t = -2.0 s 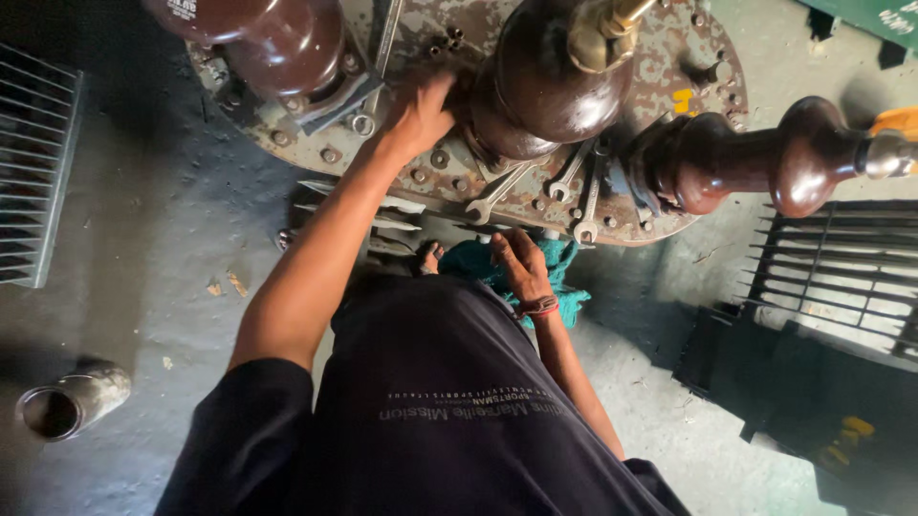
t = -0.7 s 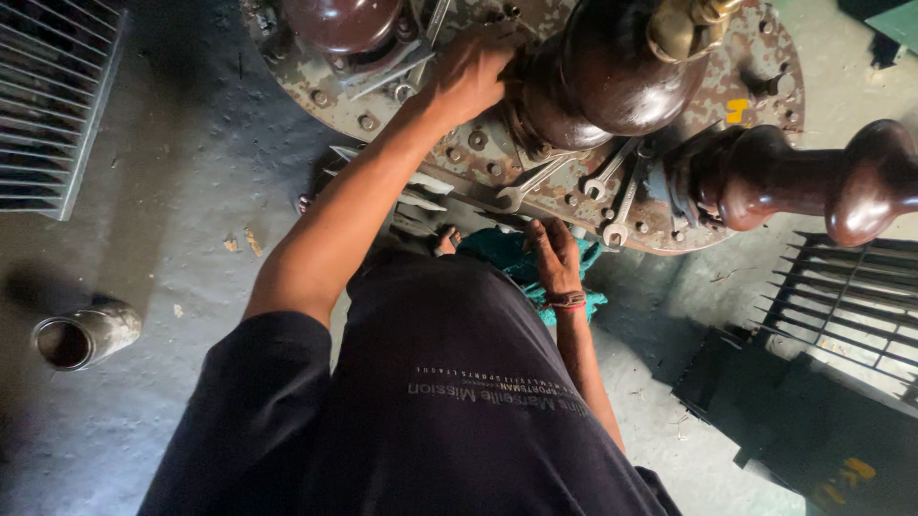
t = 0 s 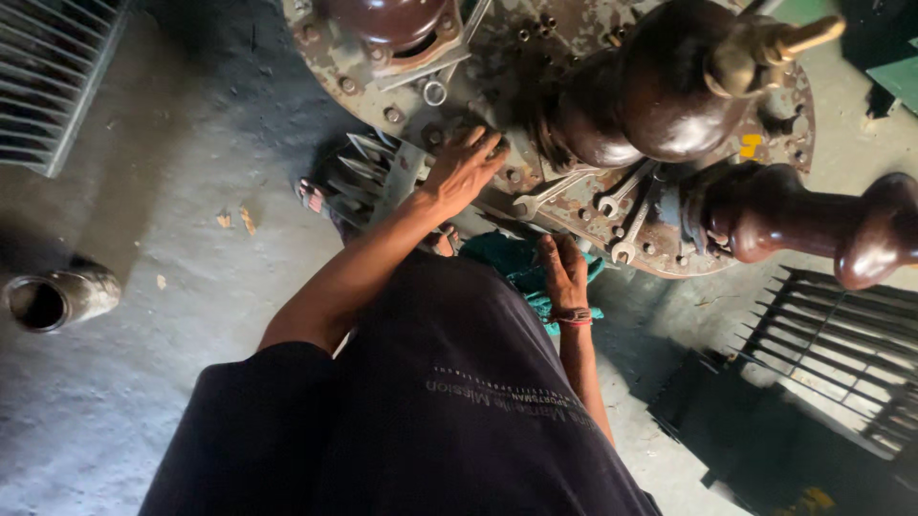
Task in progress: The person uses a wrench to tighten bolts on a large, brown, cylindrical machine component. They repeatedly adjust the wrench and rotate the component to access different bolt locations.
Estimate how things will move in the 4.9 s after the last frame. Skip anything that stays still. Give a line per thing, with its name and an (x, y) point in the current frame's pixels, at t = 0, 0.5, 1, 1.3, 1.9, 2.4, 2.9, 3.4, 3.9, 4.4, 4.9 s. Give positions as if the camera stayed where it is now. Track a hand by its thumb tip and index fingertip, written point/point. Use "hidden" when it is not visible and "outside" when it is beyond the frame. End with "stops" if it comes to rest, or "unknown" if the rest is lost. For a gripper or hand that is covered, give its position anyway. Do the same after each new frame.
left hand: (492, 164)/(508, 141) (498, 156)/(500, 141) (543, 128)/(556, 83) (513, 113)/(530, 76) (507, 60)/(499, 45) (484, 38)/(482, 24) (458, 39)/(458, 22) (393, 158)/(396, 135) (397, 159)/(403, 143) (440, 133)/(447, 123) (481, 180)/(470, 162)
right hand: (548, 238)/(542, 242) (547, 265)/(544, 269) (540, 258)/(540, 262) (519, 256)/(519, 259) (472, 186)/(513, 169) (510, 161)/(547, 155) (507, 163)/(537, 162) (459, 241)/(463, 242) (459, 245)/(465, 233) (440, 182)/(440, 148) (460, 240)/(473, 242)

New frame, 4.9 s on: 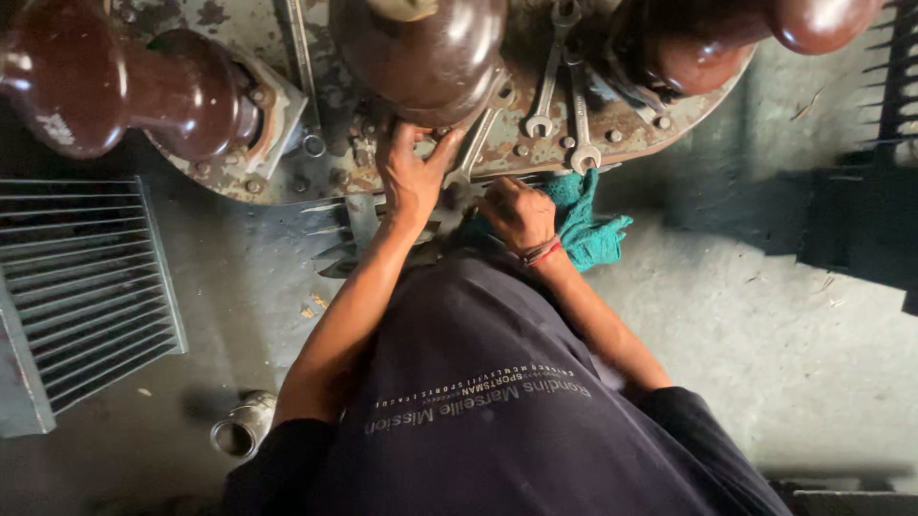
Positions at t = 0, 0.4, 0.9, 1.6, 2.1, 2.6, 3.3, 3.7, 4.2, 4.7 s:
small metal hex nut: hidden hidden (487, 77) (521, 69) hidden hidden hidden hidden hidden hidden
left hand: (453, 136)/(432, 127) (433, 140)/(409, 139) (443, 141)/(421, 128) (478, 124)/(443, 114) (478, 119)/(442, 106) (476, 114)/(441, 104) (479, 111)/(442, 96) (476, 115)/(452, 104) stops
right hand: (475, 204)/(489, 197) (475, 149)/(500, 143) (476, 80)/(495, 64) (512, 68)/(518, 17) (515, 60)/(516, 7) (511, 60)/(512, 13) (512, 58)/(531, 4) (519, 54)/(533, 1) (509, 50)/outside (514, 50)/(541, 1)

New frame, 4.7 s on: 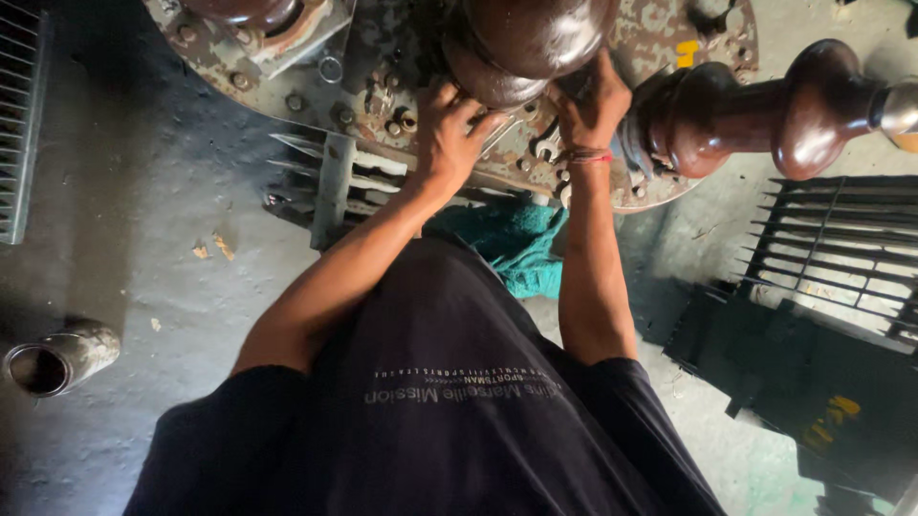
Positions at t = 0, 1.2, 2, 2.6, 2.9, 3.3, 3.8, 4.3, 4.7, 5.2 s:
left hand: (494, 122)/(480, 100) (486, 125)/(471, 107) (495, 120)/(472, 98) (469, 128)/(478, 113) (475, 131)/(474, 117) outside (430, 10)/outside (427, 10)/(446, 10) outside (520, 15)/(533, 1)
right hand: (551, 84)/(591, 53) (544, 82)/(576, 63) (543, 80)/(583, 35) (545, 90)/(568, 61) (542, 89)/(563, 63) (554, 163)/(566, 175) (529, 206)/(540, 211) (514, 213)/(525, 218) (519, 213)/(530, 219) (545, 178)/(555, 186)

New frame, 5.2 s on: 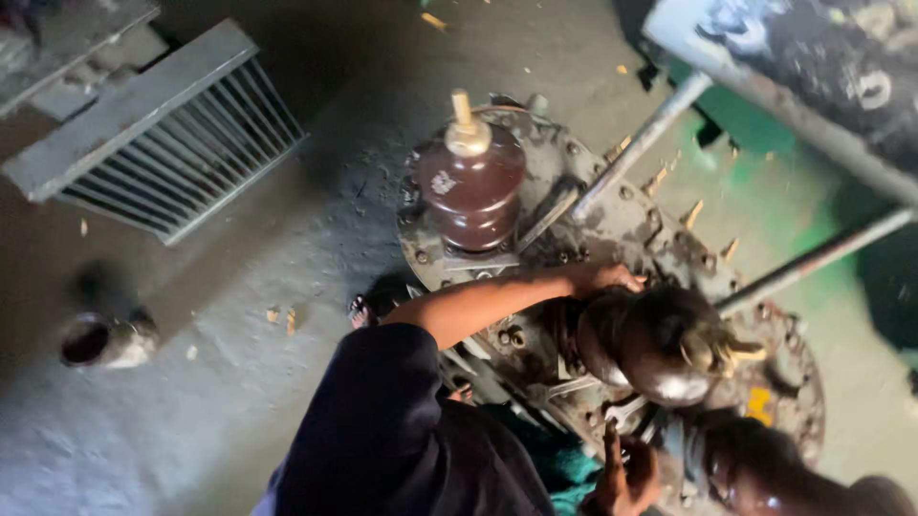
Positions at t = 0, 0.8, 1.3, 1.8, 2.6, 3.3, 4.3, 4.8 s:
left hand: (643, 305)/(655, 300) (604, 270)/(616, 277) (591, 261)/(602, 248) (623, 288)/(636, 282) unknown
right hand: (613, 427)/(619, 438) (606, 446)/(614, 460) (612, 390)/(623, 400) (603, 424)/(609, 435) (598, 424)/(604, 434) (600, 424)/(608, 434) (667, 401)/(684, 388) (668, 397)/(684, 385)

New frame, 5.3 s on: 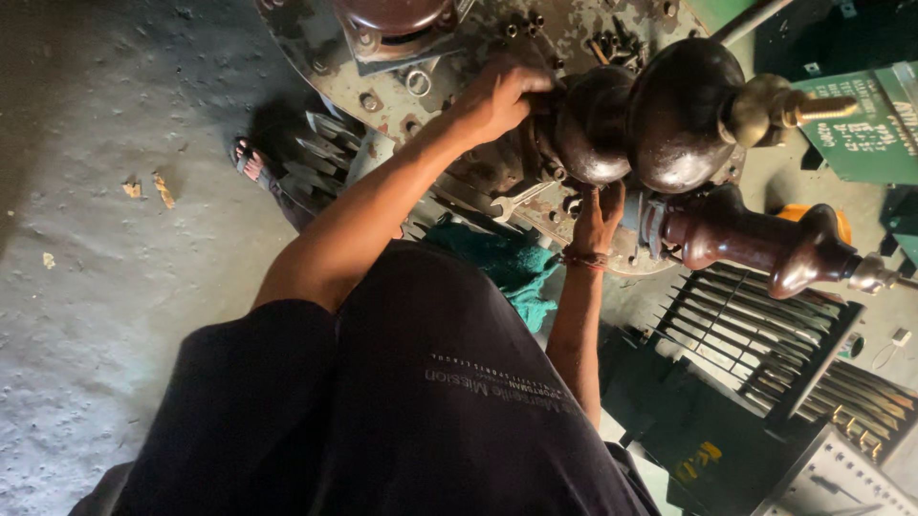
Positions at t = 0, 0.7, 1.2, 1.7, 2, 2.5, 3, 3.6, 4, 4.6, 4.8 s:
left hand: (532, 99)/(561, 71) (525, 93)/(547, 70) (525, 95)/(544, 74) (518, 94)/(540, 75) (529, 89)/(549, 68) (515, 104)/(527, 77) (521, 89)/(550, 63) (486, 92)/(477, 67) (452, 129)/(448, 122) (452, 129)/(467, 111) (458, 150)/(469, 133)
right hand: (594, 172)/(613, 153) (586, 171)/(603, 153) (585, 168)/(602, 150) (585, 172)/(601, 154) (586, 174)/(604, 155) (586, 176)/(607, 157) (584, 171)/(605, 152) (570, 177)/(597, 157) (572, 182)/(597, 160) stops

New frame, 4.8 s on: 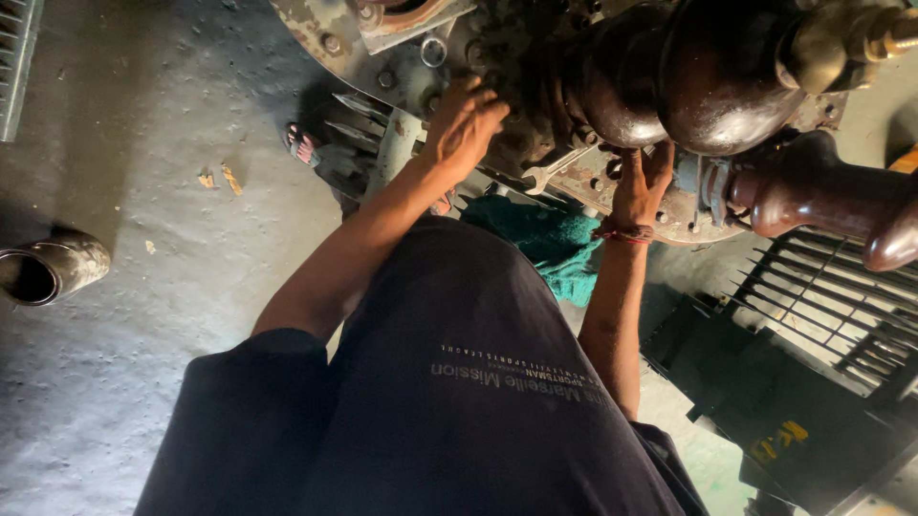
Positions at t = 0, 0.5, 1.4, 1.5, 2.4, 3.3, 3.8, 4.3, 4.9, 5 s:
small metal hex nut: (514, 69) (551, 50) (532, 48) (531, 47) hidden hidden hidden hidden hidden hidden
left hand: (499, 114)/(509, 93) (565, 51)/(546, 12) (548, 35)/(539, 16) (544, 35)/(528, 9) (566, 135)/(561, 110) (585, 129)/(568, 110) (584, 130)/(578, 107) (575, 130)/(569, 109) (581, 127)/(573, 102) (580, 124)/(572, 106)
right hand: (634, 140)/(669, 114) (640, 131)/(684, 104) (638, 123)/(680, 100) (634, 124)/(677, 96) (599, 125)/(602, 114) (599, 118)/(599, 113) stops

